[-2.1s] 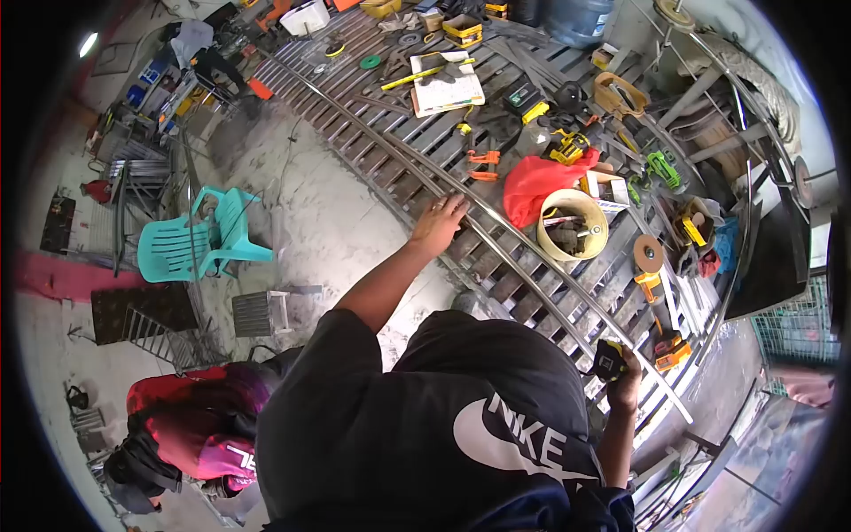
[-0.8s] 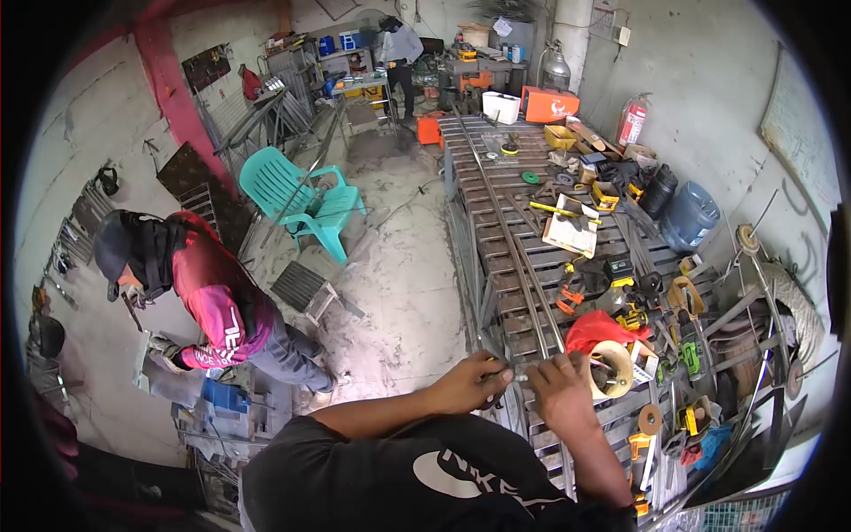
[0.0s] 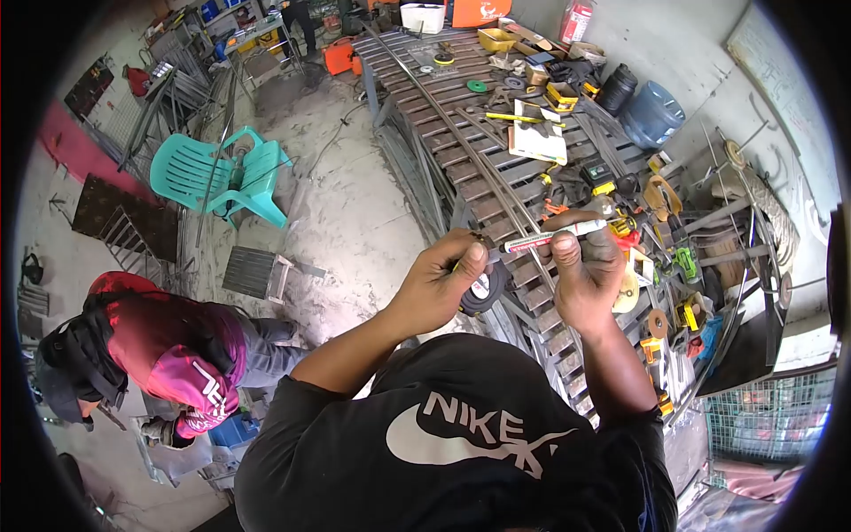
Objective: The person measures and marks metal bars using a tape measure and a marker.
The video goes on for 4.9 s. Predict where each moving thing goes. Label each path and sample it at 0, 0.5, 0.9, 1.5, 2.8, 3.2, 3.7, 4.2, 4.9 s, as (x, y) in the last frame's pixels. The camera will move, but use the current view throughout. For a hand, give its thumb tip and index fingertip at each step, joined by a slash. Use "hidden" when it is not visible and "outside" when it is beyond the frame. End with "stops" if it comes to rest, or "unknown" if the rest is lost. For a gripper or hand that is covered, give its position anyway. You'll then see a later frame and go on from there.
yellow and black tape measure: (481, 281) (364, 225) (333, 205) (334, 94) (403, 92) (433, 102) (465, 103) (460, 102) (459, 100)
white marker with red label: (555, 235) (418, 171) (382, 173) (353, 64) hidden (461, 105) hidden hidden hidden
long steel tube: (459, 137) (459, 137) (459, 137) (459, 137) (459, 137) (459, 137) (416, 88) (427, 100) (426, 102)
left hand: (481, 251)/(490, 255) (361, 200)/(375, 213) (337, 196)/(346, 205) (325, 91)/(333, 97) (372, 72)/(378, 84) (404, 66)/(403, 75) (380, 36)/(378, 41) (391, 48)/(391, 51) (394, 50)/(394, 52)
right hand: (554, 232)/(551, 227) (403, 172)/(413, 160) (361, 213)/(347, 183) (325, 103)/(338, 84) (401, 98)/(414, 103) (431, 105)/(445, 110) (475, 135)/(488, 139) (468, 122)/(476, 126) (462, 113)/(471, 118)

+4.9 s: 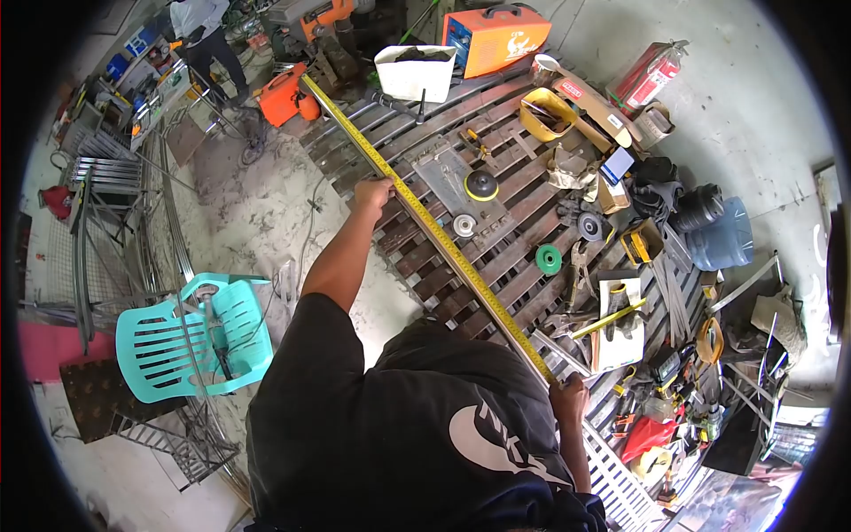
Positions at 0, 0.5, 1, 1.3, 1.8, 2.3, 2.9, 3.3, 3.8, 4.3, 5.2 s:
yellow and black tape measure: (560, 387) (560, 388) (560, 388) (555, 386) (555, 388) (555, 401) (561, 396) (564, 394) (564, 398) (561, 402) (626, 491)
white marker with red label: hidden hidden hidden hidden hidden hidden hidden hidden (588, 391) (586, 392) (635, 476)
left hand: (393, 177)/(394, 181) (395, 179)/(396, 182) (394, 181)/(395, 186) (461, 242)/(460, 228) (503, 344)/(516, 334) (471, 314)/(475, 309) (395, 203)/(403, 199) (410, 206)/(417, 197) (506, 346)/(525, 328) (512, 350)/(520, 342) (513, 351)/(524, 348)
right hand: (556, 382)/(565, 384) (557, 384)/(567, 387) (557, 383)/(567, 385) (552, 382)/(560, 382) (551, 382)/(560, 384) (550, 395)/(559, 396) (559, 391)/(564, 394) (558, 391)/(566, 392) (561, 393)/(565, 396) (560, 400)/(562, 398) (619, 485)/(622, 485)

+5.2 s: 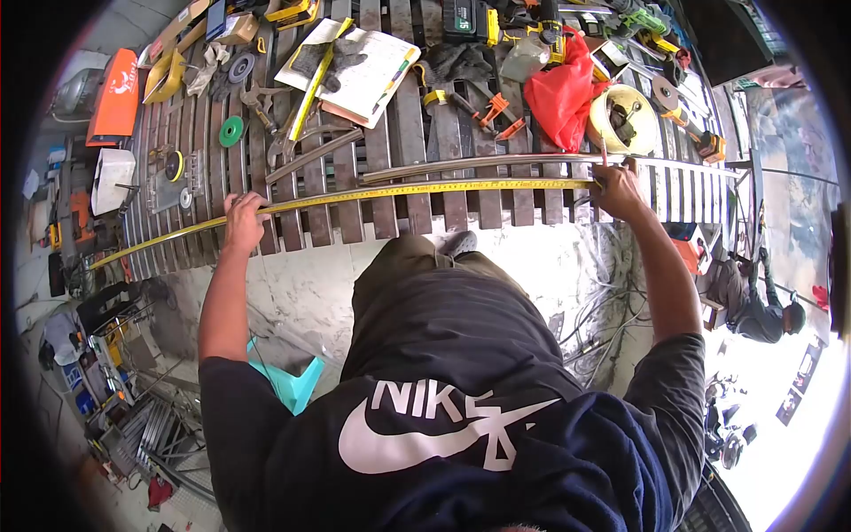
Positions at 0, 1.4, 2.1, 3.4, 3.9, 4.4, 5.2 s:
yellow and black tape measure: (598, 186) (666, 187) stops
white marker with red label: (604, 154) (671, 168) (668, 166) (669, 166) (670, 167) stops
left hand: (265, 216)/(265, 204) (263, 217)/(266, 202) (261, 216)/(265, 198) (293, 213)/(293, 185) (404, 252)/(395, 224) (444, 349)/(424, 339) (436, 323)/(416, 316)
right hand: (596, 184)/(601, 181) (657, 189)/(662, 186) (654, 188)/(659, 185) (656, 189)/(659, 184) stops

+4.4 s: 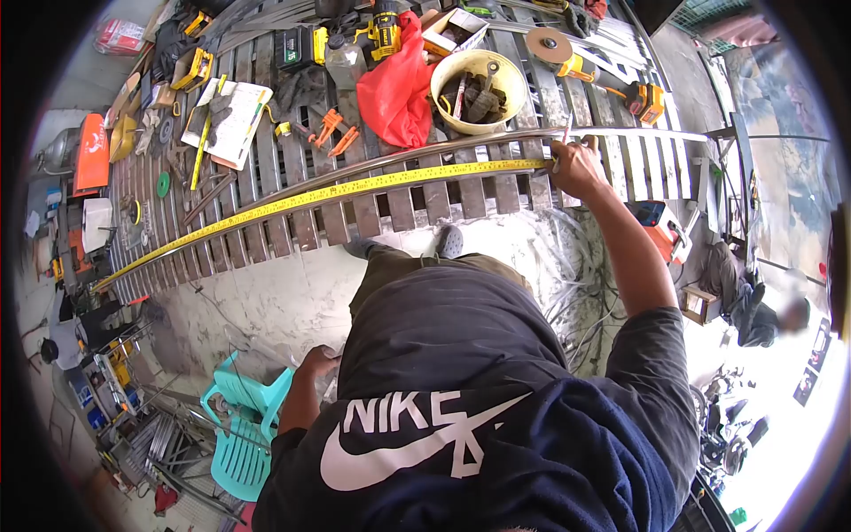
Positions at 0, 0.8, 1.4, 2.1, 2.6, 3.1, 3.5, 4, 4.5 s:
white marker with red label: (566, 132) (571, 132) (573, 132) (575, 137) (583, 129) (583, 123) (586, 126) stops
left hand: (342, 358)/(329, 349) (325, 334)/(311, 327) (327, 335)/(313, 327) (332, 336)/(318, 330) (337, 339)/(323, 334) (337, 339)/(324, 335) (337, 333)/(325, 329) (330, 328)/(319, 323) (325, 326)/(314, 321)
right hand: (557, 162)/(554, 155) (553, 162)/(557, 155) (556, 164)/(564, 158) (552, 163)/(564, 160) (558, 159)/(570, 158) stops

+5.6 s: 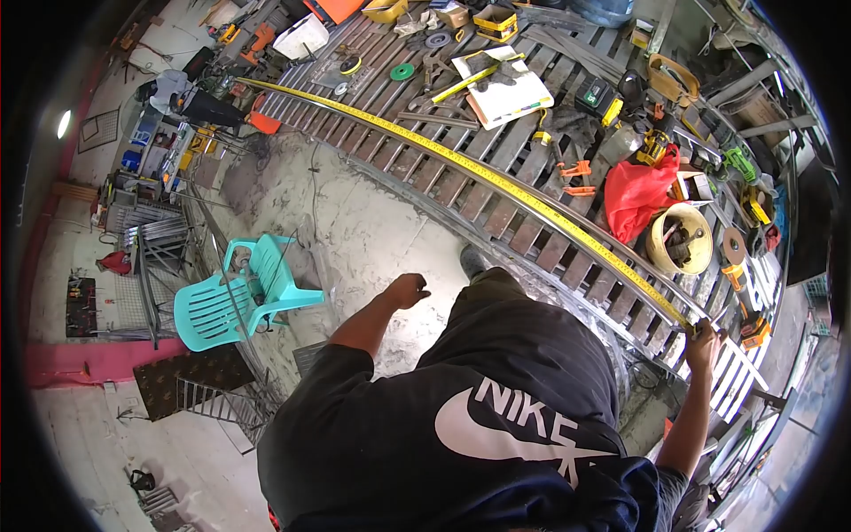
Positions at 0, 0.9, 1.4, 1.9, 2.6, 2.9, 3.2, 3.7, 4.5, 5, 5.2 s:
yellow and black tape measure: (693, 331) (689, 317) (629, 284) (504, 236) (442, 172) (430, 140) (424, 111) (374, 106) (307, 96) stops
white marker with red label: (719, 321) (712, 317) (665, 264) hidden hidden hidden (442, 89) hidden hidden (345, 81) (345, 81)
long steel tube: (368, 121) (377, 130) (368, 128) (368, 128) (368, 128) (368, 128) (368, 128) (360, 126) (351, 116) (357, 113) (359, 114)
left hand: (429, 292)/(423, 285) (427, 149)/(430, 139) (423, 199)/(410, 166) (344, 300)/(320, 286) (296, 176)/(284, 164) (315, 149)/(310, 137) (328, 109)/(336, 115) (314, 82)/(321, 86) (275, 84)/(279, 88) stops
right hand: (688, 328)/(696, 332) (685, 324)/(693, 328) (628, 277)/(636, 278) (488, 227)/(507, 222) (425, 165)/(453, 162) (419, 131)/(438, 131) (417, 107)/(428, 107) (387, 115)/(401, 112) (333, 104)/(339, 103) stops

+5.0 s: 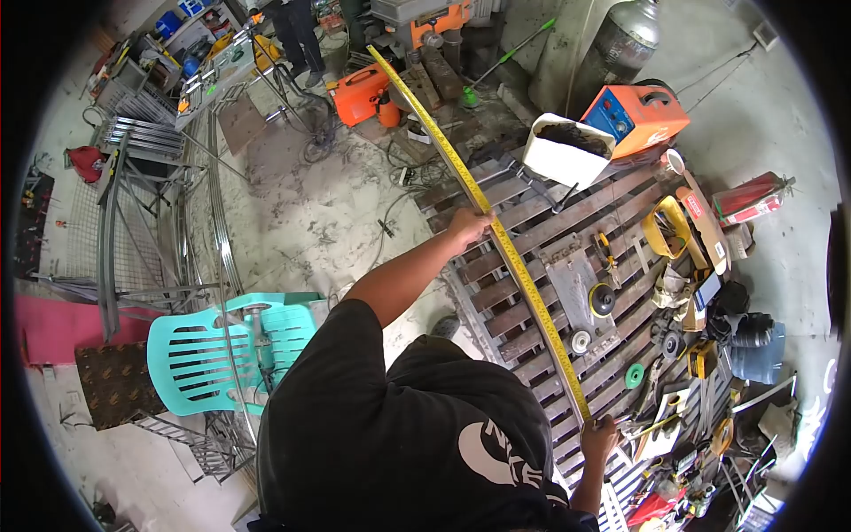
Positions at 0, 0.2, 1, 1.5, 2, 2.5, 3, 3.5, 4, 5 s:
yellow and black tape measure: (592, 426) (591, 428) (597, 423) (590, 423) (594, 436) (606, 476) (608, 477) (604, 475) (603, 472) (606, 501)
white marker with red label: (620, 420) (620, 422) (619, 414) (613, 414) (617, 428) (621, 447) (624, 464) (624, 464) (624, 466) (617, 500)
long steel tube: (543, 319) (543, 320) (538, 342) stops
left hand: (495, 212)/(494, 223) (496, 213)/(494, 223) (533, 303)/(550, 280) (532, 330)/(548, 320) (534, 332)/(548, 321) (533, 331)/(549, 321) (552, 362)/(569, 349) (575, 398)/(577, 393) stops
right hand: (591, 421)/(596, 425) (590, 422)/(596, 427) (590, 418)/(595, 418) (589, 422)/(592, 417) (593, 435)/(594, 432) (600, 467)/(604, 467) (603, 471)/(605, 468) (604, 473)/(606, 469) (604, 476)/(605, 470) (594, 496)/(605, 496)

